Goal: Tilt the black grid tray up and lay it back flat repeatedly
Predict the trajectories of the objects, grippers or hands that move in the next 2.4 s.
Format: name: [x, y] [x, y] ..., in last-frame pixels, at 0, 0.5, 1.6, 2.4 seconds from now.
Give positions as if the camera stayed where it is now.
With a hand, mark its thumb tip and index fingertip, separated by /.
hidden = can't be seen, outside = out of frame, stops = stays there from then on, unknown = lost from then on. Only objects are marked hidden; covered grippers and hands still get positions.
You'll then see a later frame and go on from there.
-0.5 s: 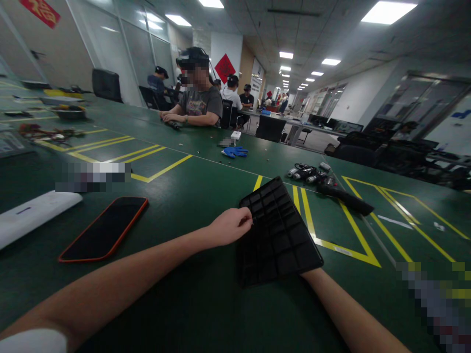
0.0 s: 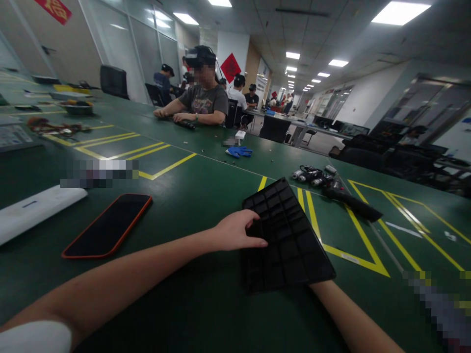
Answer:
black grid tray: [283, 237] [262, 220] [198, 183] [198, 183]
small black plastic stand: hidden hidden [324, 226] [315, 220]
left hand: [266, 247]/[259, 223] [247, 222]/[241, 210] [250, 214]/[253, 209] [269, 291]/[273, 242]

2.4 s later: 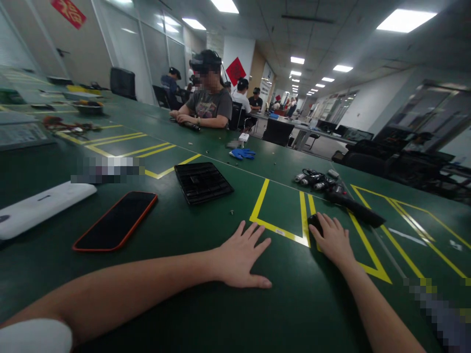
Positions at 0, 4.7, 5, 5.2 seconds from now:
black grid tray: [203, 182] [281, 240] [266, 220] [219, 185]
left hand: [271, 289]/[275, 242] [260, 243]/[261, 224] [248, 221]/[246, 210] [217, 190]/[208, 186]

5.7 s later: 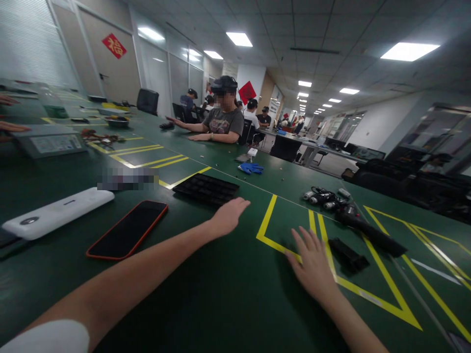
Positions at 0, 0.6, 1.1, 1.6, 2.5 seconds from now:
small black plastic stand: [347, 255] [337, 248] stops
left hand: [235, 211]/[248, 203] [279, 316]/[294, 287] [267, 261]/[278, 244] [239, 230]/[239, 229] [207, 182]/[204, 183]
right hand: [290, 252]/[294, 233] [332, 247]/[338, 237] stops

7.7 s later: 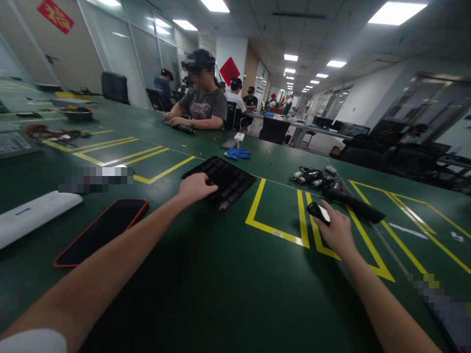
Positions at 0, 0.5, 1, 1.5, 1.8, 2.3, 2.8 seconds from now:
black grid tray: [221, 182] [192, 181] stops
small black plastic stand: [319, 213] [345, 231] [345, 231] [333, 223] stops
left hand: [216, 187]/[208, 184] [206, 175]/[210, 165] [247, 219]/[249, 200] [246, 221]/[242, 217] [230, 210]/[229, 210] [194, 174]/[192, 177] [205, 180]/[188, 184]
right hand: [316, 217]/[320, 202] [306, 219]/[314, 206] [283, 226]/[281, 209] [329, 224]/[334, 216] stops

